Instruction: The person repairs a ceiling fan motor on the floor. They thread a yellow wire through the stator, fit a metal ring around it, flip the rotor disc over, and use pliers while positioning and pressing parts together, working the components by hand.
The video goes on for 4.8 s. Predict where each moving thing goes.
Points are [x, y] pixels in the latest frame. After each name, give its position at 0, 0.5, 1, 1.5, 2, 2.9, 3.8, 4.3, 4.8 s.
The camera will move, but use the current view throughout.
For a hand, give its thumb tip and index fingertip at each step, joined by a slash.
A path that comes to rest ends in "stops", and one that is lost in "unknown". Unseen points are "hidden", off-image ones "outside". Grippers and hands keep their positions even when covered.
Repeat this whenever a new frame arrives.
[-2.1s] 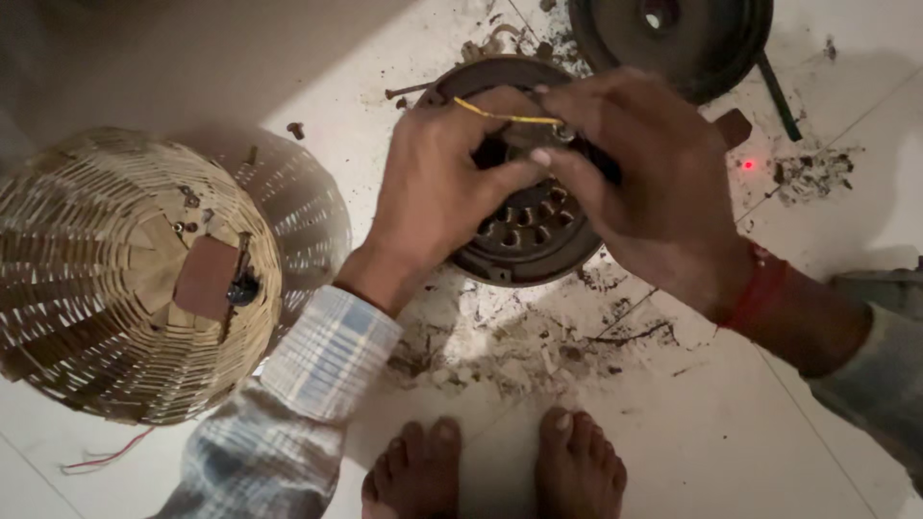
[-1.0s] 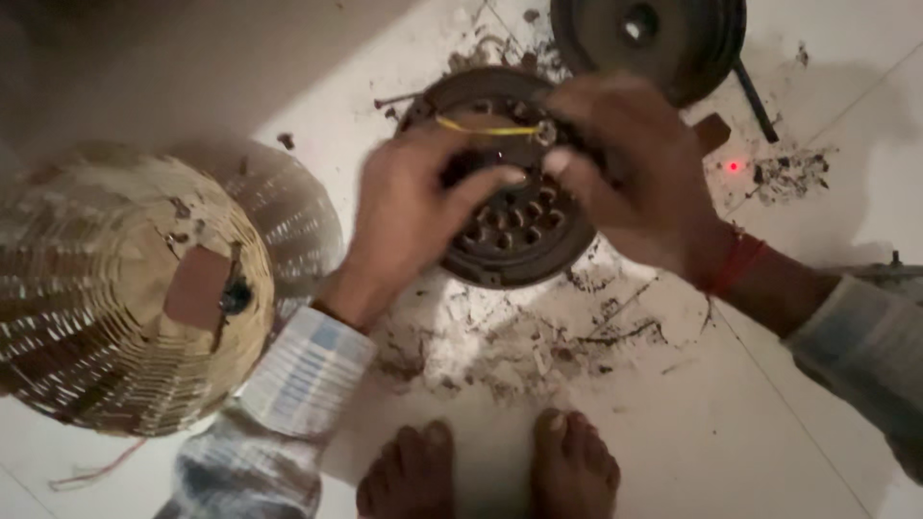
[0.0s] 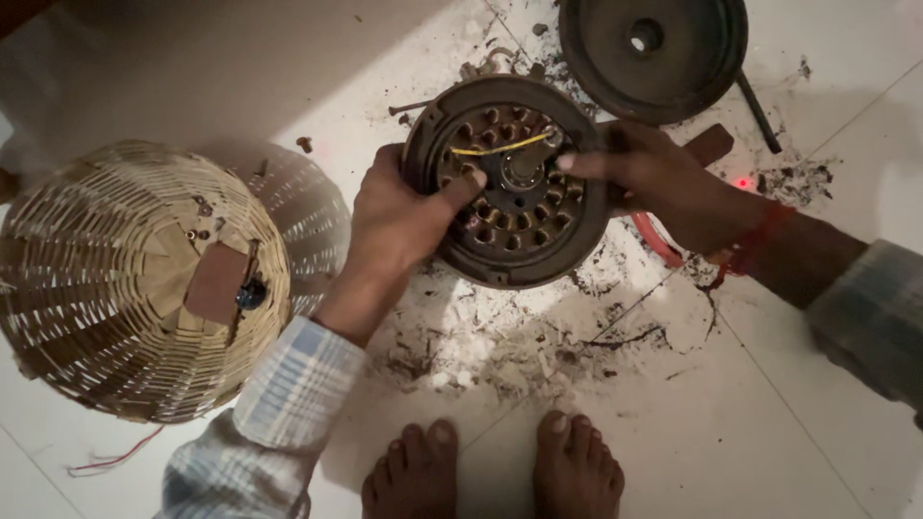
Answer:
left hand: [477, 176]/[432, 158] [484, 187]/[417, 162] [481, 191]/[407, 169] [487, 185]/[420, 165] [477, 190]/[413, 167] [478, 187]/[418, 172] [479, 189]/[408, 166] [480, 184]/[401, 146] [482, 182]/[399, 143]
right hand: [566, 166]/[570, 156] [543, 180]/[534, 134] [551, 181]/[547, 166] [551, 177]/[550, 186] [547, 177]/[522, 201] [551, 172]/[532, 194] [553, 175]/[550, 175] [543, 179]/[560, 193] [522, 197]/[522, 163]

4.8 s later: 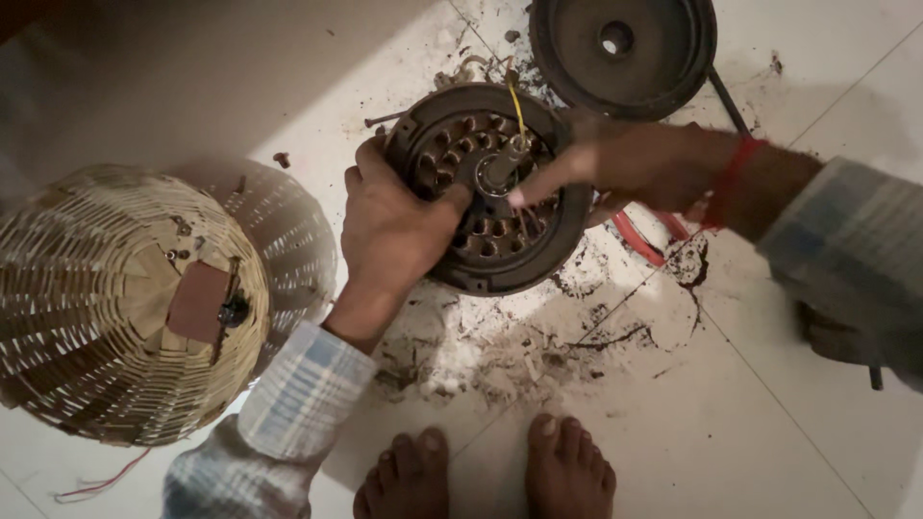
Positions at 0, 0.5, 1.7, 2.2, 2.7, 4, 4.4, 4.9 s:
left hand: [464, 189]/[380, 153] [476, 176]/[402, 173] [495, 194]/[417, 126] [488, 161]/[412, 140] [477, 182]/[414, 137] [472, 181]/[414, 138] [477, 166]/[404, 157] [469, 174]/[411, 135]
right hand: [503, 202]/[504, 168] [526, 175]/[540, 175] [534, 149]/[546, 182] [540, 171]/[577, 124] [534, 163]/[563, 142] [535, 172]/[548, 140] [535, 199]/[572, 190] [523, 169]/[533, 161]

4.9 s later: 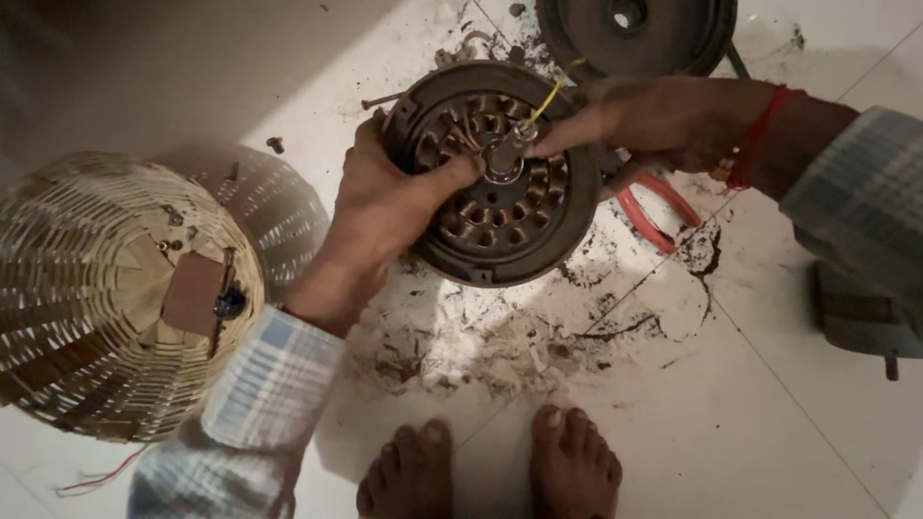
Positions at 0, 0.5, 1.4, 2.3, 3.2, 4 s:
left hand: [472, 159]/[413, 118] [479, 134]/[417, 156] [477, 163]/[415, 131] [477, 160]/[416, 127] [479, 162]/[427, 132] [475, 153]/[408, 120]
right hand: [528, 153]/[538, 144] [525, 165]/[526, 136] [575, 177]/[512, 159] [600, 177]/[537, 167] [538, 160]/[567, 150] [543, 155]/[510, 165]

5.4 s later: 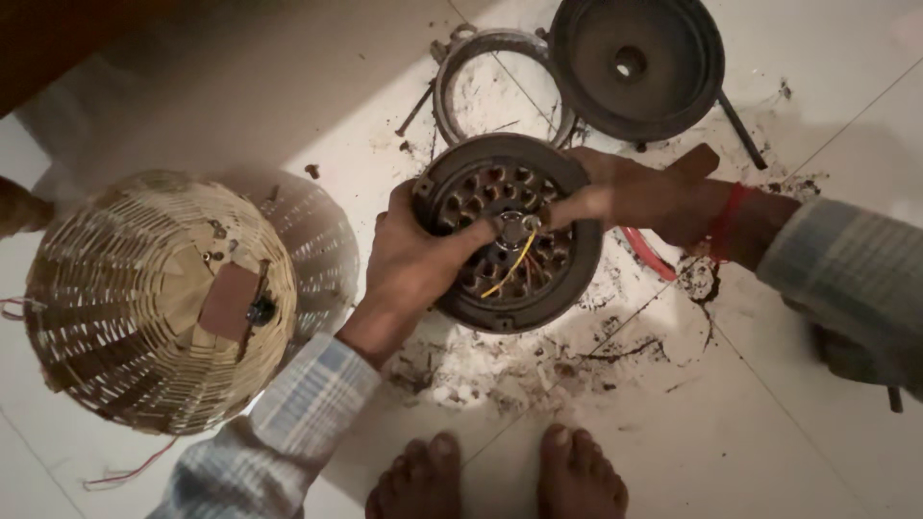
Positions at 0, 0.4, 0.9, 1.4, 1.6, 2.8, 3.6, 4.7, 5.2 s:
round fan motor housing with stator and yellow wire: [506, 232] [504, 243] [497, 253] stops
metal rotor ring: [503, 94] [503, 94] [485, 81] [484, 54] [508, 41] [513, 259] [504, 250] stops
left hand: [492, 228]/[433, 190] [506, 263]/[414, 233] [494, 275]/[411, 266] [492, 268]/[423, 261] [430, 211]/[377, 209] [415, 236]/[417, 293] [423, 217]/[411, 270] [439, 248]/[389, 283] [440, 248]/[399, 260]
right hand: [543, 222]/[527, 179] [553, 146]/[593, 167] [536, 157]/[525, 118] [529, 197]/[527, 174] [558, 435]/[568, 413] [573, 186]/[560, 195] [555, 195]/[571, 220] [556, 198]/[568, 217] [555, 199]/[568, 202]

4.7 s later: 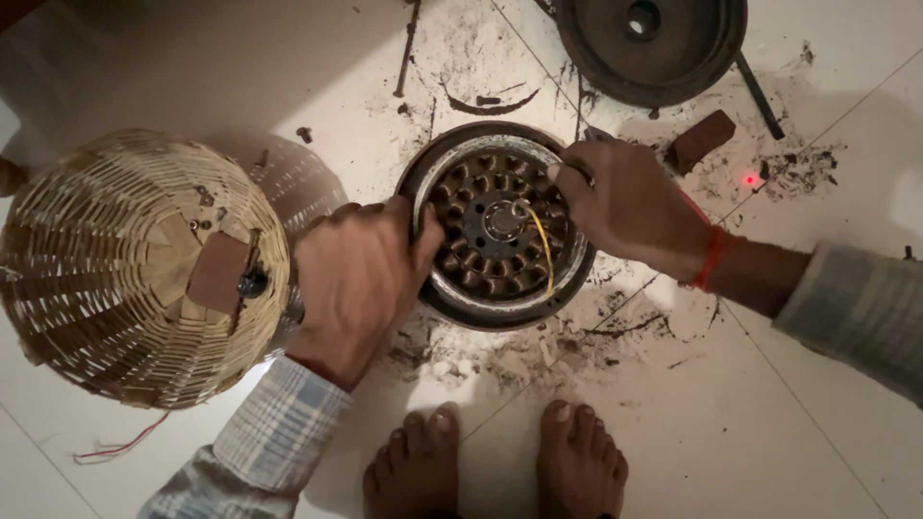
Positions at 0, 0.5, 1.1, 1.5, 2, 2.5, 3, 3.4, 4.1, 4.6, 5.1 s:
left hand: [434, 225]/[381, 261] [435, 224]/[391, 236] [432, 215]/[399, 235] [481, 314]/[418, 167] [491, 336]/[450, 138] [499, 324]/[441, 140] [482, 333]/[443, 147] [438, 286]/[394, 123] [462, 316]/[420, 152] stops
right hand: [558, 171]/[570, 193] [557, 172]/[570, 177] [557, 173]/[569, 171] [555, 183]/[552, 144] [571, 304]/[523, 140] [552, 309]/[520, 145] [554, 317]/[522, 146] [533, 300]/[560, 141] [527, 236]/[501, 203] [508, 224]/[538, 185] [520, 239]/[508, 201]

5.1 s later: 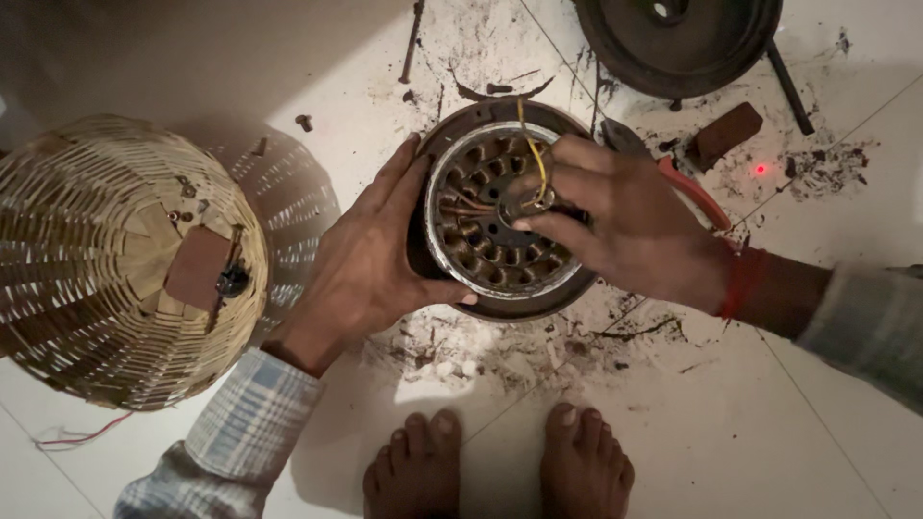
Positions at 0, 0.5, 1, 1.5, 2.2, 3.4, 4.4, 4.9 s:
round fan motor housing with stator and yellow wire: [505, 211] [505, 210] [505, 211] [530, 198] stops
metal rotor ring: [509, 209] [509, 209] [509, 209] [532, 197] stops
left hand: [471, 309]/[421, 145] [468, 308]/[424, 144] [463, 307]/[424, 144] [441, 191]/[407, 133] [436, 197]/[430, 198] [437, 205]/[441, 212] [436, 200]/[435, 194] [438, 202]/[441, 202]
right hand: [528, 234]/[517, 194] [515, 226]/[557, 183] [535, 239]/[527, 195] [536, 208]/[587, 170] [541, 170]/[611, 206] [550, 230]/[544, 180] [550, 227]/[533, 188] [551, 203]/[583, 155]

